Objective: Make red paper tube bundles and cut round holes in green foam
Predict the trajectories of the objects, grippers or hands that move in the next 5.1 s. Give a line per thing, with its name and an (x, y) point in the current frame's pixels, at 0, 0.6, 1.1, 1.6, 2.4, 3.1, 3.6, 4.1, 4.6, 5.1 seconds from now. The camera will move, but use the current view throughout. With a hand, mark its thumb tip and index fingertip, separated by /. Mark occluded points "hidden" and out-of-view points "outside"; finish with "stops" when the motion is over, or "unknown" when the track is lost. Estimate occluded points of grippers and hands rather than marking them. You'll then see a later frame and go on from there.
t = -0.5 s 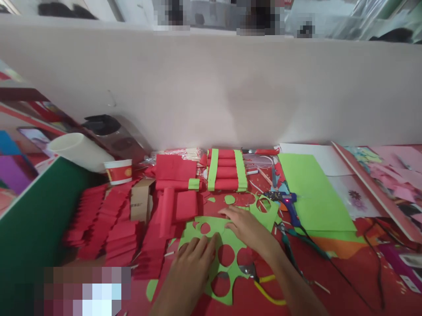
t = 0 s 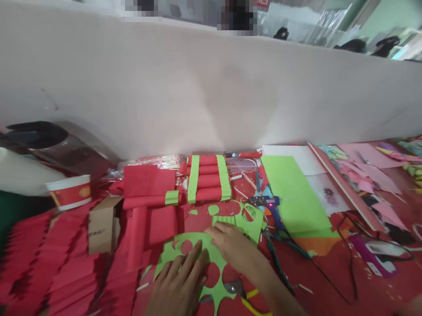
large green foam sheet with round holes: (206, 263) (204, 272) (209, 274) (204, 277) (204, 275) (204, 275) (204, 275) (203, 277) stops
small green foam scrap with holes: (251, 223) (260, 228) (264, 240) stops
gray marker pen: hidden hidden hidden hidden (211, 271) (240, 265) (251, 235) (223, 242) stops
small gray pen cap: hidden hidden hidden hidden (201, 269) (224, 268) (208, 242) (196, 222) stops
left hand: (194, 275)/(206, 257) (204, 271)/(207, 252) (204, 274)/(207, 255) (203, 284)/(206, 259) (195, 281)/(199, 274) (227, 301)/(227, 284) (186, 246)/(197, 225) (208, 279)/(211, 257) stops
right hand: (214, 242)/(205, 239) (283, 210)/(278, 209) (299, 247)/(293, 244) (251, 187)/(253, 183) (195, 294)/(196, 285) (238, 250)/(246, 264) (237, 235)/(231, 233) (214, 246)/(213, 244) (214, 244)/(215, 245) (216, 243)/(218, 245)

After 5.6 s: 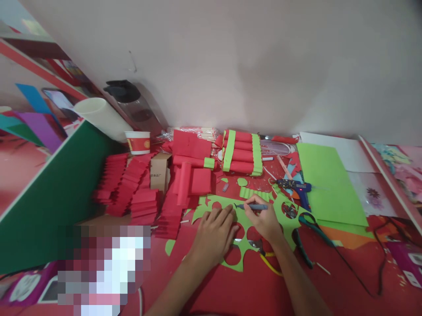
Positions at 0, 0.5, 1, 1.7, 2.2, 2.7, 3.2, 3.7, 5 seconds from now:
large green foam sheet with round holes: (232, 229) (232, 230) (231, 229) (230, 230) (229, 230) (229, 230) (229, 230) (228, 231) (228, 219)
gray marker pen: (253, 206) (253, 206) (253, 206) (252, 209) (249, 211) (248, 211) (248, 211) (248, 213) (238, 200)
left hand: (236, 227)/(236, 215) (234, 225)/(236, 216) (220, 221)/(234, 214) (215, 219)/(234, 212) (215, 220)/(235, 213) (215, 220)/(235, 212) (216, 220)/(235, 212) (216, 222)/(235, 215) (257, 231)/(243, 227)
right hand: (245, 206)/(246, 210) (245, 207)/(247, 211) (245, 206)/(247, 210) (244, 210)/(246, 213) (242, 213)/(245, 216) (241, 214)/(242, 218) (240, 216)/(240, 219) (239, 217)/(239, 218) (233, 202)/(236, 204)

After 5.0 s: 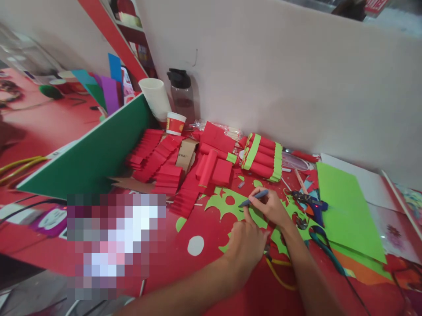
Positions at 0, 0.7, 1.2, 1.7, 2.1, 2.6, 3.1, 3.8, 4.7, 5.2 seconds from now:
left hand: (268, 233)/(252, 227) (268, 236)/(252, 229) (268, 235)/(253, 231) (267, 233)/(250, 225) (265, 234)/(250, 226) (263, 235)/(250, 230) (261, 235)/(251, 229) (259, 234)/(248, 229) stops

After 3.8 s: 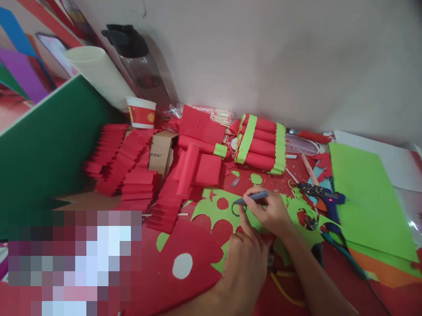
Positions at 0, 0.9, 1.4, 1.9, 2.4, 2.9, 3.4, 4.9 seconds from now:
large green foam sheet with round holes: (229, 220) (229, 220) (229, 219) (230, 220) (230, 220) (236, 234) (247, 246) (247, 246)
gray marker pen: (253, 197) (256, 196) (254, 196) (259, 195) (260, 195) (270, 207) (285, 206) (290, 204)
small gray pen cap: (235, 182) (235, 182) (235, 182) (235, 182) (235, 182) (235, 182) (236, 182) (248, 186)
left hand: (260, 242)/(247, 234) (256, 242)/(247, 236) (256, 240)/(246, 232) (259, 240)/(248, 238) (260, 239)/(247, 232) (251, 238)/(242, 230) (237, 199)/(236, 190) (247, 210)/(249, 200)
right hand: (245, 199)/(245, 201) (249, 197)/(249, 200) (249, 196)/(250, 200) (252, 194)/(256, 200) (255, 194)/(258, 201) (267, 213)/(255, 202) (287, 214)/(273, 204) (293, 212)/(284, 206)

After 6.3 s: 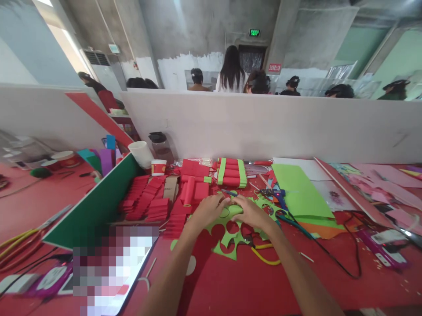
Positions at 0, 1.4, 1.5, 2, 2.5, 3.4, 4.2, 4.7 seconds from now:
large green foam sheet with round holes: (228, 226) (225, 214) (222, 212) (212, 195) (210, 188) (201, 184) (192, 180) (187, 184)
small green foam scrap with holes: (265, 211) (258, 223) (256, 224) (250, 229) stops
yellow-handled scissors: (260, 248) (260, 248) (260, 248) (256, 244) (249, 244) (244, 201) (233, 214) (235, 219)
left hand: (228, 200)/(225, 206) (223, 198)/(221, 203) (221, 194)/(217, 203) (208, 183)/(206, 193) (212, 188)/(209, 193) (210, 186)/(212, 192) (199, 182)/(196, 183) (201, 182)/(199, 193)
right hand: (232, 220)/(229, 207) (244, 197)/(243, 187) (248, 194)/(249, 188) (265, 252)/(251, 236) (259, 253)/(248, 243) (240, 215)/(239, 192) (233, 237)/(225, 205) (234, 226)/(224, 222)

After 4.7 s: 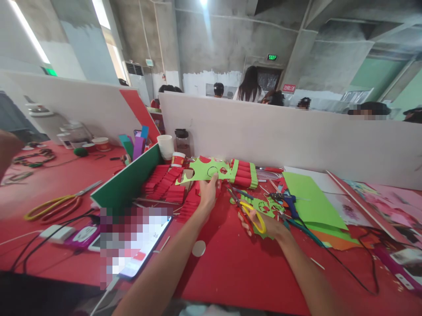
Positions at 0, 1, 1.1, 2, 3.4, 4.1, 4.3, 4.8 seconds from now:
large green foam sheet with round holes: (208, 170) (218, 175) (218, 174) (222, 175) (225, 175) stops
yellow-handled scissors: (247, 209) (239, 204) (239, 204) (241, 204) (245, 202) (247, 201) stops
left hand: (218, 172)/(215, 182) (231, 179)/(230, 187) (231, 179)/(229, 188) (232, 180)/(234, 194) (236, 181)/(236, 192) stops
right hand: (247, 212)/(235, 212) (232, 207)/(230, 203) (231, 207)/(230, 203) (234, 205)/(232, 201) (238, 203)/(236, 201) (241, 202)/(239, 201) stops

